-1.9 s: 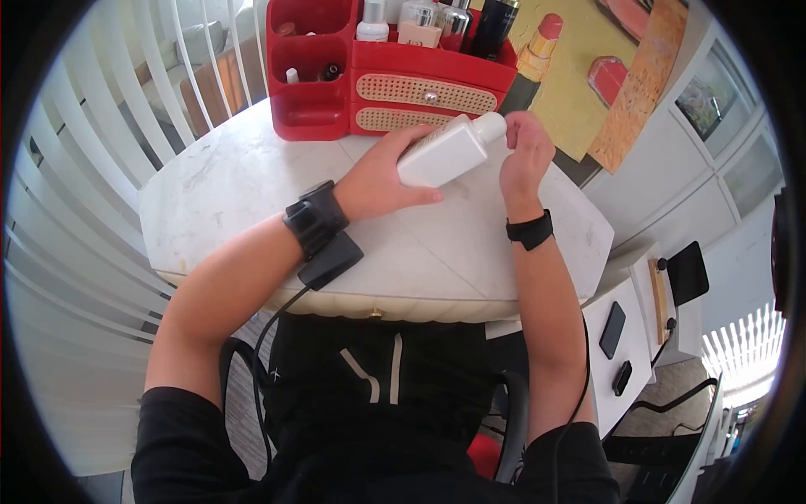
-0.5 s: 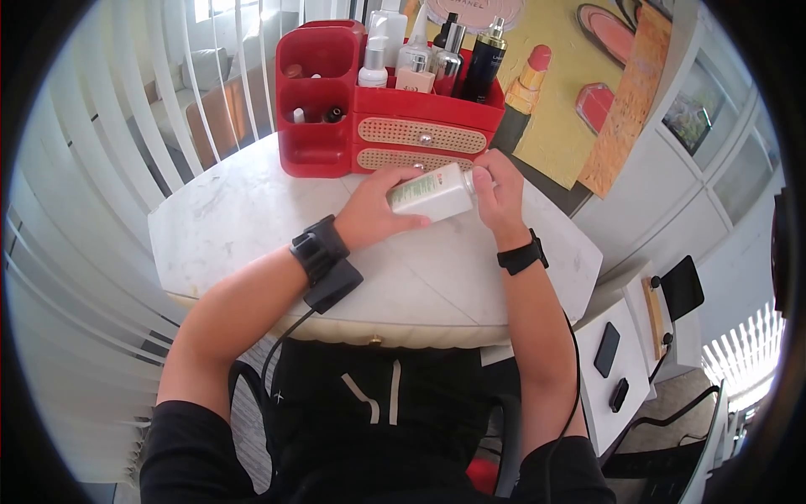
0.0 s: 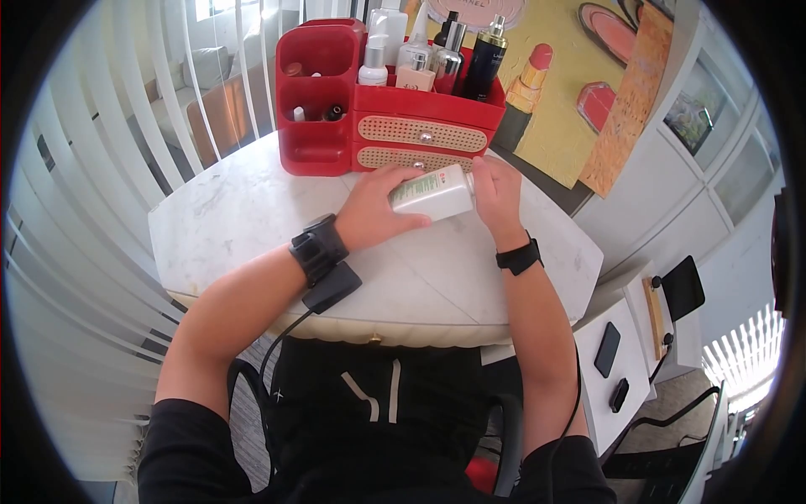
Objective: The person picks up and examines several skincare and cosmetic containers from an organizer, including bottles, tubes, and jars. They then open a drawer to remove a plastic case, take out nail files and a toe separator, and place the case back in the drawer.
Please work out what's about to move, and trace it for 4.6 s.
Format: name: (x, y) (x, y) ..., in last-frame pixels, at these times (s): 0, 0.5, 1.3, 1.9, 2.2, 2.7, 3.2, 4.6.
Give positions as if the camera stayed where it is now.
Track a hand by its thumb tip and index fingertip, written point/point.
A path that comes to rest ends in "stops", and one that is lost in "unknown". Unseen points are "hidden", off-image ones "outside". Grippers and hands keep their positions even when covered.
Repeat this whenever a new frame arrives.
white rectangular lotion bottle: (436, 193) (438, 193) (484, 179) (559, 37) (514, 25) (475, 41) (467, 40) (467, 40)
left hand: (423, 222)/(419, 175) (422, 221)/(422, 174) (401, 170)/(407, 168) (409, 183)/(414, 180) (412, 191)/(417, 185) (413, 195)/(414, 190) (414, 198)/(416, 190) (318, 70)/(309, 66)
right hand: (474, 160)/(476, 176) (465, 171)/(469, 174) (519, 140)/(525, 159) (609, 39)/(609, 56) (560, 6)/(570, 24) (496, 3)/(518, 18) (535, 21)/(545, 42) (494, 171)/(503, 171)

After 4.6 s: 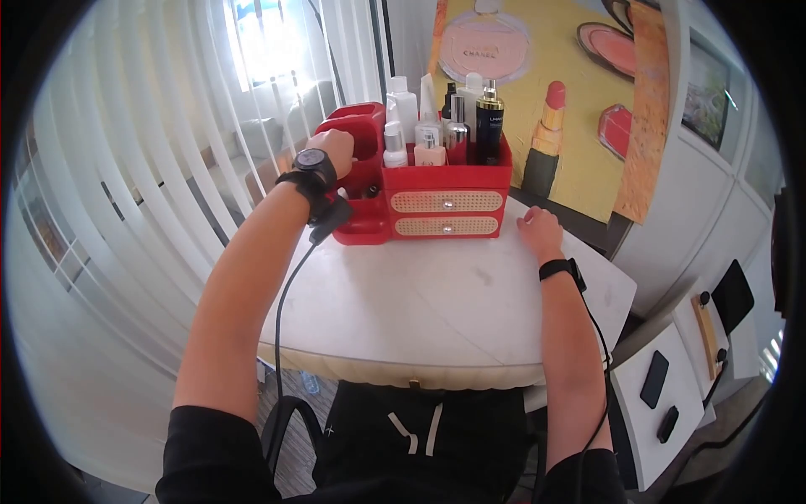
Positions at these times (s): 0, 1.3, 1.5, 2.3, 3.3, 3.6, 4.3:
coral tube with brown cap: hidden (440, 258) (437, 257) (435, 240) (443, 232) (441, 226) (436, 223)
left hand: (350, 156)/(343, 153) (441, 245)/(444, 217) (438, 253)/(438, 217) (440, 259)/(431, 236) (436, 249)/(433, 244) (433, 242)/(433, 234) (429, 241)/(428, 226)
right hand: (521, 222)/(529, 221) (526, 205)/(532, 209) (531, 188)/(536, 193) (446, 222)/(455, 225) (464, 207)/(463, 217) (467, 206)/(464, 212) (463, 209)/(458, 201)

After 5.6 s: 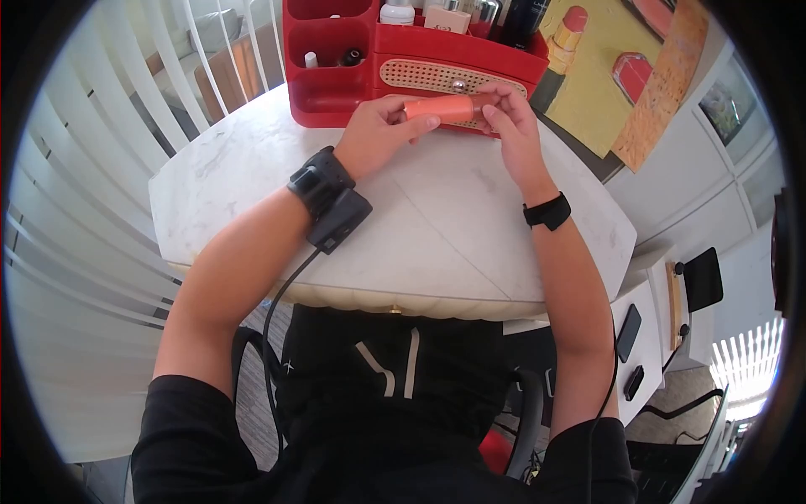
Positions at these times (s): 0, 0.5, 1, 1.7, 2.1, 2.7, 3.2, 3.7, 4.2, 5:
coral tube with brown cap: (446, 110) (441, 103) (439, 101) (438, 99) (444, 107) (437, 95) (447, 109) (452, 121) (457, 118) outside
left hand: (434, 122)/(430, 115) (419, 96)/(422, 115) (417, 91)/(420, 117) (407, 85)/(416, 111) (428, 105)/(428, 116) (414, 91)/(419, 114) (420, 98)/(422, 127) (439, 137)/(432, 105) (443, 124)/(443, 117) (429, 117)/(430, 156)
right hand: (486, 99)/(478, 90) (476, 115)/(476, 93) (477, 117)/(485, 102) (476, 114)/(486, 88) (481, 101)/(480, 88) (502, 93)/(487, 101) (488, 105)/(484, 102) (490, 96)/(473, 127) (495, 102)/(487, 123) outside

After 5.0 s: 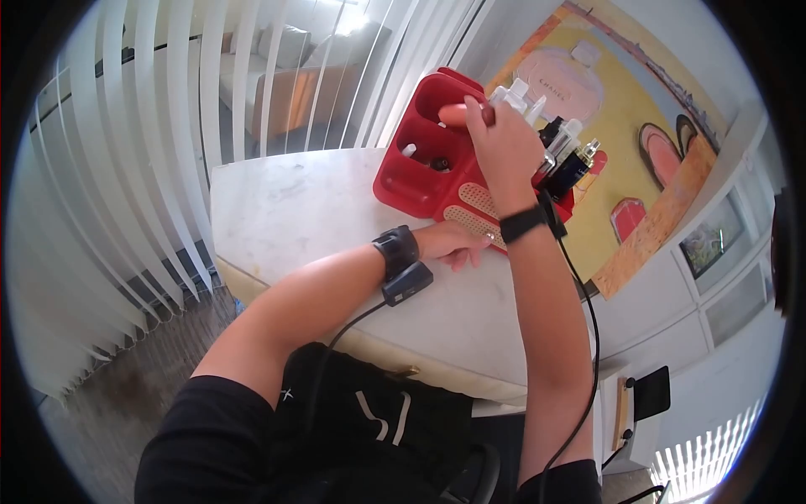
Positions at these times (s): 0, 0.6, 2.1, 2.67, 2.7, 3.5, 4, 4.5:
coral tube with brown cap: (463, 115) (423, 113) stops
frosted nail polish bottle with white and gold cap: (442, 125) hidden (488, 230) (476, 240) (477, 240) (476, 232) stops
left hand: (487, 240)/(475, 265) (489, 246)/(474, 270) (486, 248)/(490, 226) (486, 248)/(478, 254) (487, 246)/(478, 255) (483, 233)/(479, 241) (484, 246)/(479, 238) (482, 245)/(481, 232)
right hand: (469, 107)/(491, 124) (450, 111)/(444, 112) (516, 227)/(522, 238) (509, 233)/(497, 247) (509, 233)/(497, 246) (501, 235)/(503, 226) stops

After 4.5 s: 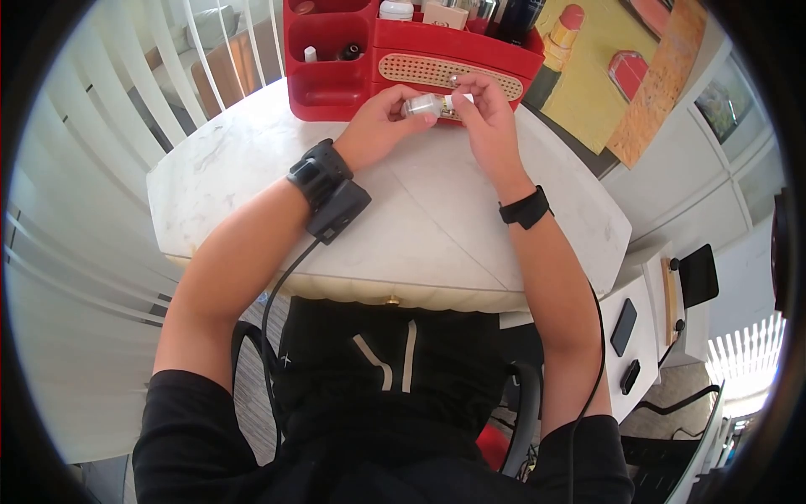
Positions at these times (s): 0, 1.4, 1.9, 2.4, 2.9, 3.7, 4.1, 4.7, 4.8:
frosted nail polish bottle with white and gold cap: (436, 105) (432, 99) (430, 102) (432, 101) (434, 106) (435, 111) (438, 117) (431, 103) (443, 89)
left hand: (431, 119)/(428, 105) (428, 114)/(424, 97) (428, 118)/(422, 101) (429, 111)/(426, 104) (431, 112)/(430, 104) (434, 123)/(430, 113) (435, 136)/(431, 109) (426, 116)/(413, 86) (419, 108)/(404, 84)
right hand: (455, 92)/(456, 85) (459, 94)/(451, 81) (457, 94)/(448, 86) (456, 98)/(456, 90) (471, 94)/(467, 103) (459, 95)/(460, 113) (463, 89)/(465, 111) (453, 95)/(456, 106) (459, 82)/(461, 91)

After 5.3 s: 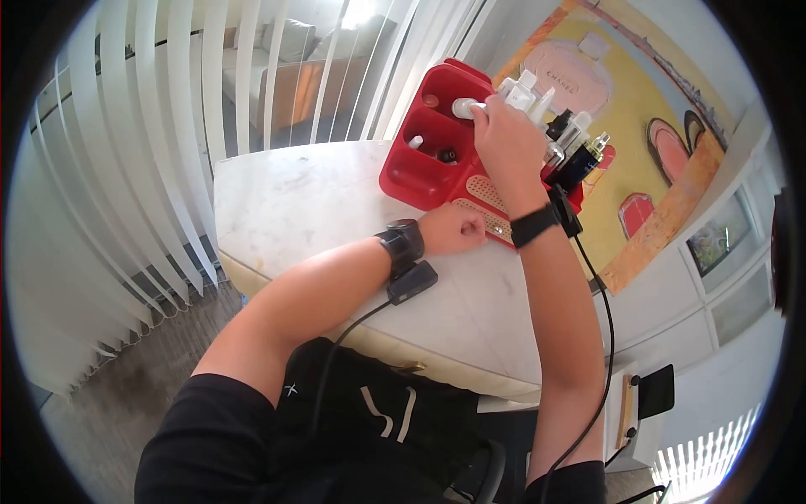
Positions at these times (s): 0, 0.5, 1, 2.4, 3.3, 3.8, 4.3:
frosted nail polish bottle with white and gold cap: (467, 108) (465, 117) (463, 125) stops
clear nail polish bottle with white cap: (414, 144) (414, 144) (415, 144) (494, 229) stops
left hand: (482, 240)/(477, 237) (480, 247)/(475, 239) (479, 243)/(482, 225) (489, 238)/(484, 229) (495, 237)/(483, 247) (490, 213)/(474, 241) (491, 215)/(483, 241)
right hand: (474, 110)/(490, 115) (431, 122)/(430, 117) (419, 138)/(416, 139) (523, 228)/(519, 219) (519, 226)/(506, 236) (509, 231)/(508, 238) (513, 227)/(508, 238)

